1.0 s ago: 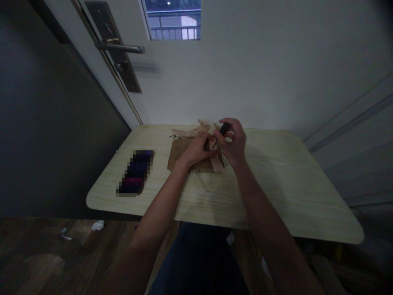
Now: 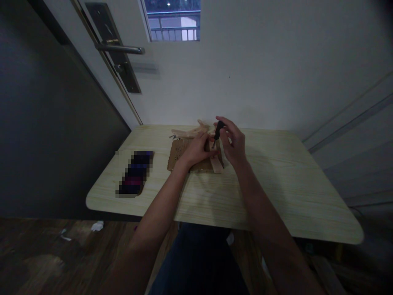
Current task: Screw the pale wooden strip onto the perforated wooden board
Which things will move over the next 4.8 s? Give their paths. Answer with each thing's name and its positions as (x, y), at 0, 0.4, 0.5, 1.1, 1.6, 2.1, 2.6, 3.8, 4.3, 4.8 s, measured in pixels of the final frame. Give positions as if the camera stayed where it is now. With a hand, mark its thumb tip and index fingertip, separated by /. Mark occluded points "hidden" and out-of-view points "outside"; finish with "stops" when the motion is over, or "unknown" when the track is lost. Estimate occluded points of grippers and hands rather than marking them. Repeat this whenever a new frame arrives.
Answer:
right hand: (219, 130)/(216, 119) (214, 131)/(220, 121) (214, 131)/(221, 120) (215, 131)/(217, 121) (215, 132)/(218, 120) (214, 133)/(217, 121) (213, 133)/(222, 122) (217, 132)/(224, 123) (219, 131)/(220, 122) (215, 131)/(218, 122)

